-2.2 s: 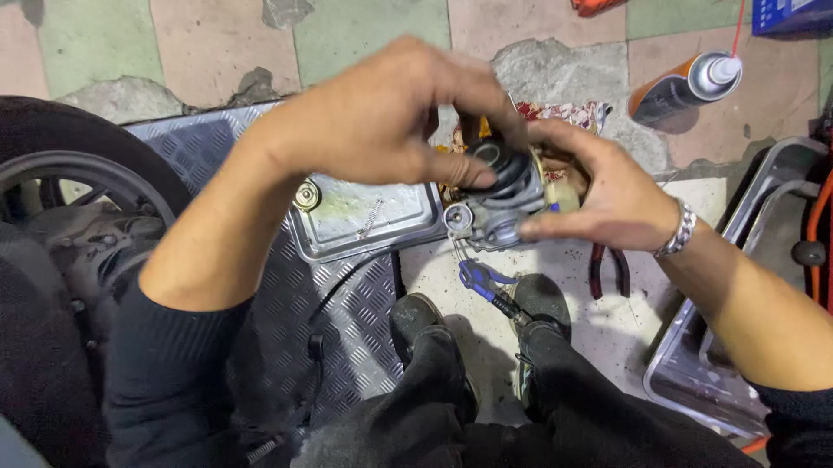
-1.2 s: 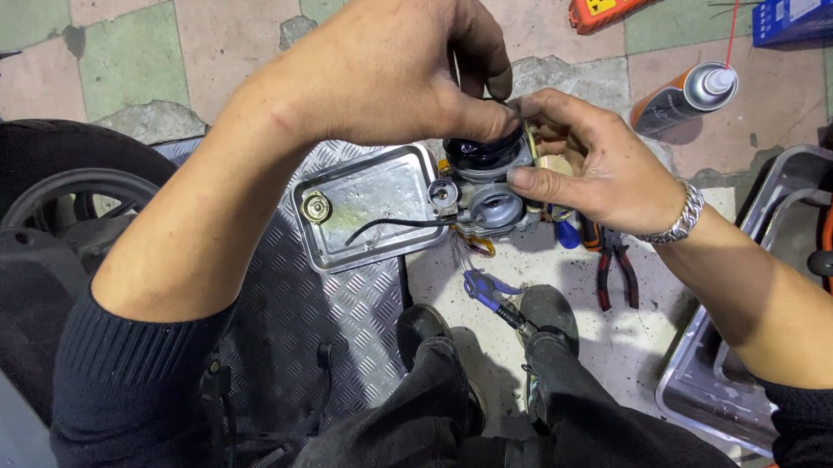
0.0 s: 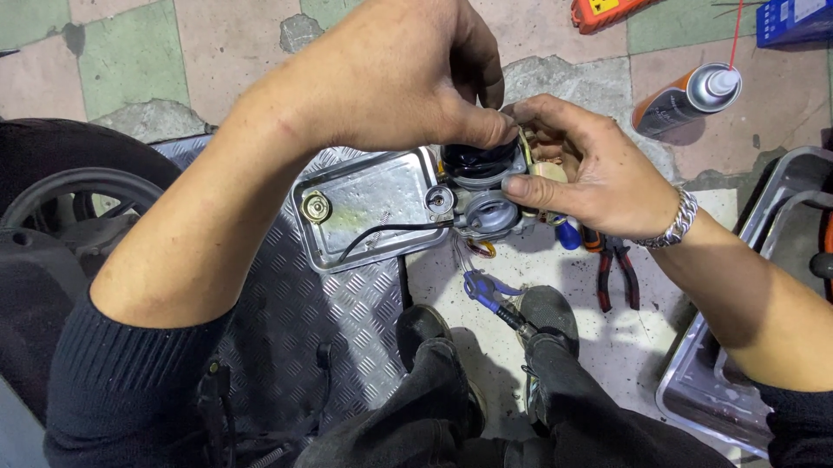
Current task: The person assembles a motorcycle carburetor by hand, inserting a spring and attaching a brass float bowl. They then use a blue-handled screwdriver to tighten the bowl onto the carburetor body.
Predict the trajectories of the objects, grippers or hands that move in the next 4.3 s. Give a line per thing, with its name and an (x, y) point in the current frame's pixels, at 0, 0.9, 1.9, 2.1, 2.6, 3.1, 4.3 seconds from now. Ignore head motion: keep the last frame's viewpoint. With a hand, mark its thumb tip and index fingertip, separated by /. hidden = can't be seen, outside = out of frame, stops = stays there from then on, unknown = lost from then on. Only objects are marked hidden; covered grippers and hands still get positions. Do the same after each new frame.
metal carburetor body: (487, 196) (485, 197) (483, 198) (485, 198) (481, 195) (502, 179) (486, 223)
black rubber diaphragm slide: (479, 156) (479, 168) (478, 167) (480, 168) (484, 169) (492, 161) (468, 228)
left hand: (497, 133)/(483, 96) (493, 140)/(481, 106) (502, 140)/(487, 96) (497, 142)/(483, 105) (495, 158)/(484, 123) (491, 176)/(490, 136) (460, 259)/(462, 196)
right hand: (509, 196)/(501, 128) (506, 208)/(503, 133) (507, 212)/(501, 139) (507, 212)/(499, 137) (502, 223)/(499, 139) (495, 227)/(514, 131) (483, 269)/(499, 193)

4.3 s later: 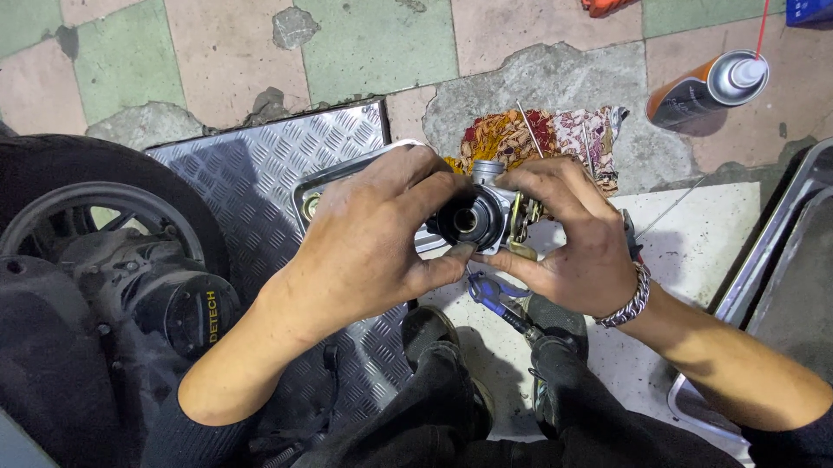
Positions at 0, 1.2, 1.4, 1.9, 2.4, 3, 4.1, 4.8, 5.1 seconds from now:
metal carburetor body: (487, 214) (484, 217) (483, 216) (476, 240) (469, 253) (465, 256) (476, 248) (476, 259) (477, 259)
black rubber diaphragm slide: (469, 220) (464, 224) (464, 224) (472, 248) (466, 264) (463, 268) (478, 272) (474, 286) (475, 287)
left hand: (459, 254)/(460, 188) (461, 257)/(460, 183) (460, 255)/(460, 186) (462, 288)/(453, 206) (458, 280)/(447, 233) (450, 284)/(445, 235) (449, 269)/(455, 238) (451, 279)/(459, 251) (448, 269)/(460, 251)
right hand: (486, 261)/(501, 182) (491, 266)/(499, 182) (490, 264)/(504, 180) (487, 283)/(516, 190) (515, 262)/(498, 210) (492, 258)/(487, 224) (511, 269)/(514, 238) (497, 276)/(507, 250) (500, 283)/(513, 248)

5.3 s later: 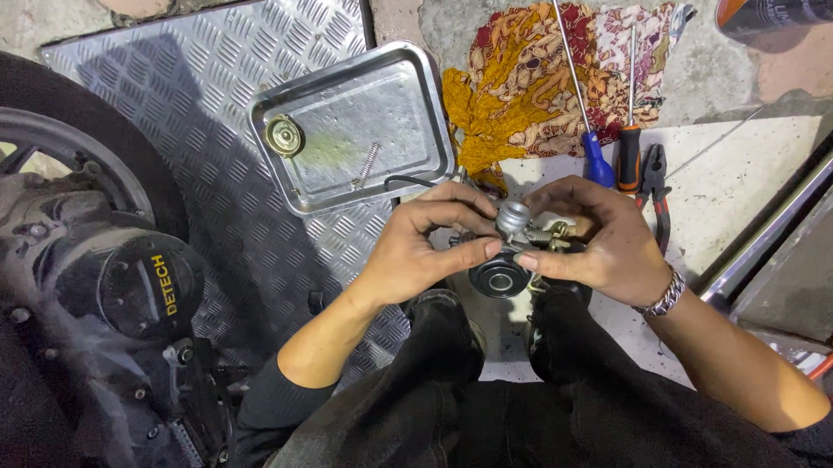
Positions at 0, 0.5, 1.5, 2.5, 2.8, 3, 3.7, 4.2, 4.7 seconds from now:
metal carburetor body: (508, 239) (506, 242) (523, 243) (521, 219) (522, 215) (522, 215) stops
black rubber diaphragm slide: (500, 277) (497, 284) (523, 262) (523, 229) (522, 223) (522, 224) (520, 223) (512, 225) (513, 231)
left hand: (494, 253)/(493, 239) (496, 260)/(491, 242) (492, 257)/(501, 214) (499, 263)/(491, 216) (498, 254)/(491, 211) (500, 259)/(493, 212) (505, 258)/(494, 208) (491, 253)/(484, 208) (492, 261)/(486, 211)
right hand: (525, 264)/(540, 214) (520, 268)/(533, 220) (551, 240)/(548, 198) (562, 239)/(544, 174) (540, 260)/(543, 177) (541, 262)/(543, 172) (525, 261)/(540, 166) (536, 263)/(540, 169) (538, 263)/(543, 170)

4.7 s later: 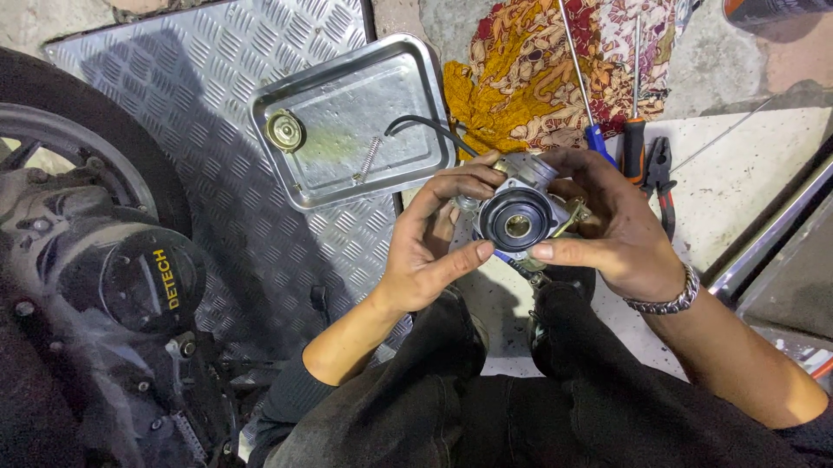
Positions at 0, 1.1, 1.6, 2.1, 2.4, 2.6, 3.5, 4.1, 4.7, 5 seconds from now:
metal carburetor body: (519, 211) (517, 214) (514, 215) (511, 216) (509, 216) (510, 217) (381, 158) (387, 141) (400, 161) (405, 168)
black rubber diaphragm slide: (515, 222) (513, 226) (508, 228) (505, 231) (503, 232) (503, 240) (362, 155) (363, 130) (381, 148) (387, 154)
blue air blow gun: (502, 256) hidden hidden hidden hidden hidden (497, 238) (602, 141) (611, 91) hidden
orange air hose with metal coupler: (535, 278) hidden hidden hidden hidden hidden (536, 279) (616, 224) (642, 194) (649, 219)
left hand: (494, 253)/(488, 202) (481, 249)/(481, 207) (479, 246)/(477, 209) (476, 239)/(474, 210) (473, 236)/(472, 212) (472, 236)/(473, 219) (425, 200)/(364, 126) (424, 187)/(370, 120) (432, 206)/(385, 136) (435, 216)/(394, 140)
right hand: (541, 256)/(548, 160) (553, 247)/(545, 166) (553, 249)/(545, 167) (547, 249)/(544, 168) (550, 246)/(542, 171) (546, 245)/(543, 171) (533, 260)/(528, 254) (597, 233)/(616, 186) (650, 184)/(636, 166) (647, 213)/(634, 194)

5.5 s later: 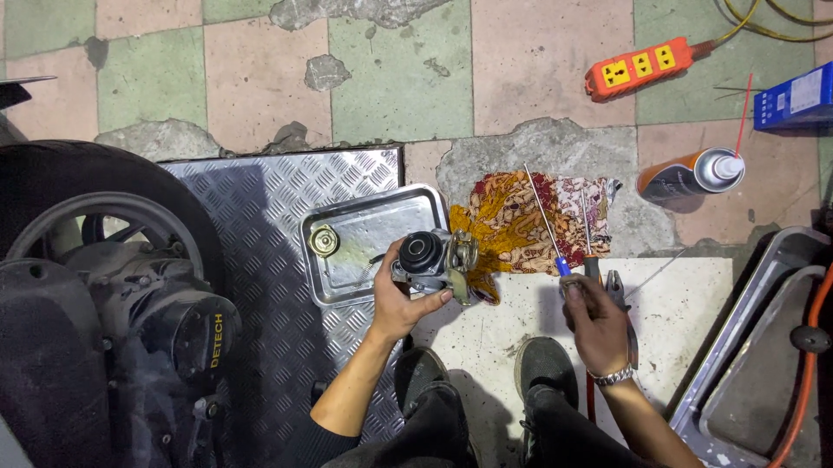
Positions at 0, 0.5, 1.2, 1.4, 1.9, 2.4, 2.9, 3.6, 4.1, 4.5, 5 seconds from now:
metal carburetor body: (431, 260) (450, 261) (477, 271) (478, 275) (486, 278) (489, 275) (542, 321) (541, 315) (514, 302) (504, 295) (504, 294)
black rubber diaphragm slide: (419, 251) (436, 253) (472, 276) (474, 281) (487, 282) (489, 277) (555, 323) (551, 321) (512, 309) (494, 306) (494, 305)
long coil spring: (388, 266) (388, 266) (388, 266) (388, 266) (388, 266) (388, 266) (388, 266) (329, 233) (379, 244) (469, 305) (480, 315)
orange air hose with metal coupler: (575, 292) (536, 292) (561, 362) (561, 357) (558, 356) (557, 356) (527, 277) (529, 275) (557, 365) stops
left hand: (454, 295)/(423, 241) (468, 296)/(437, 238) (495, 302)/(466, 244) (491, 304)/(468, 246) (497, 311)/(480, 248) (481, 305)/(483, 244) (462, 302)/(462, 266) (335, 241)/(328, 230) (395, 245)/(384, 234) (460, 310)/(455, 289) (477, 317)/(479, 300)
right hand: (571, 291)/(563, 281) (522, 294)/(537, 257) (506, 294)/(488, 239) (509, 300)/(495, 244) (517, 304)/(498, 251) (513, 297)/(501, 245) (569, 360)/(541, 288) (568, 354)/(546, 278) (523, 338)/(524, 269) (505, 332)/(520, 264) (503, 335)/(517, 266)

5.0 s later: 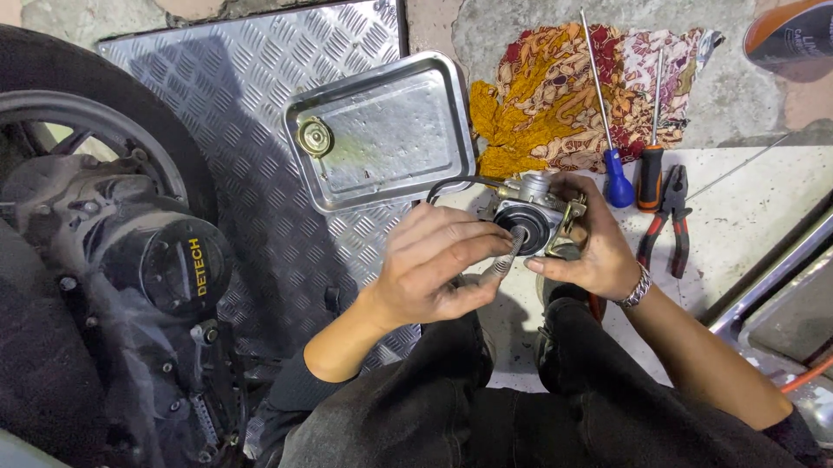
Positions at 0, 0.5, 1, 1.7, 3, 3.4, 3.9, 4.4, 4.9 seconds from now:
long coil spring: (506, 255) (509, 257) (506, 256) (521, 244) (506, 233) (504, 238) (503, 237) (512, 240) (514, 234)
round brass cap: (314, 137) (314, 137) (314, 137) (312, 135) (418, 229) (455, 243) (460, 241) (459, 253) (382, 193)
left hand: (506, 271)/(509, 249) (505, 280)/(509, 257) (509, 266)/(513, 242) (327, 161)/(294, 115) (451, 250)/(457, 212) (496, 252)/(500, 219) (491, 249)/(499, 221) (468, 272)/(494, 233) (414, 214)/(398, 150)

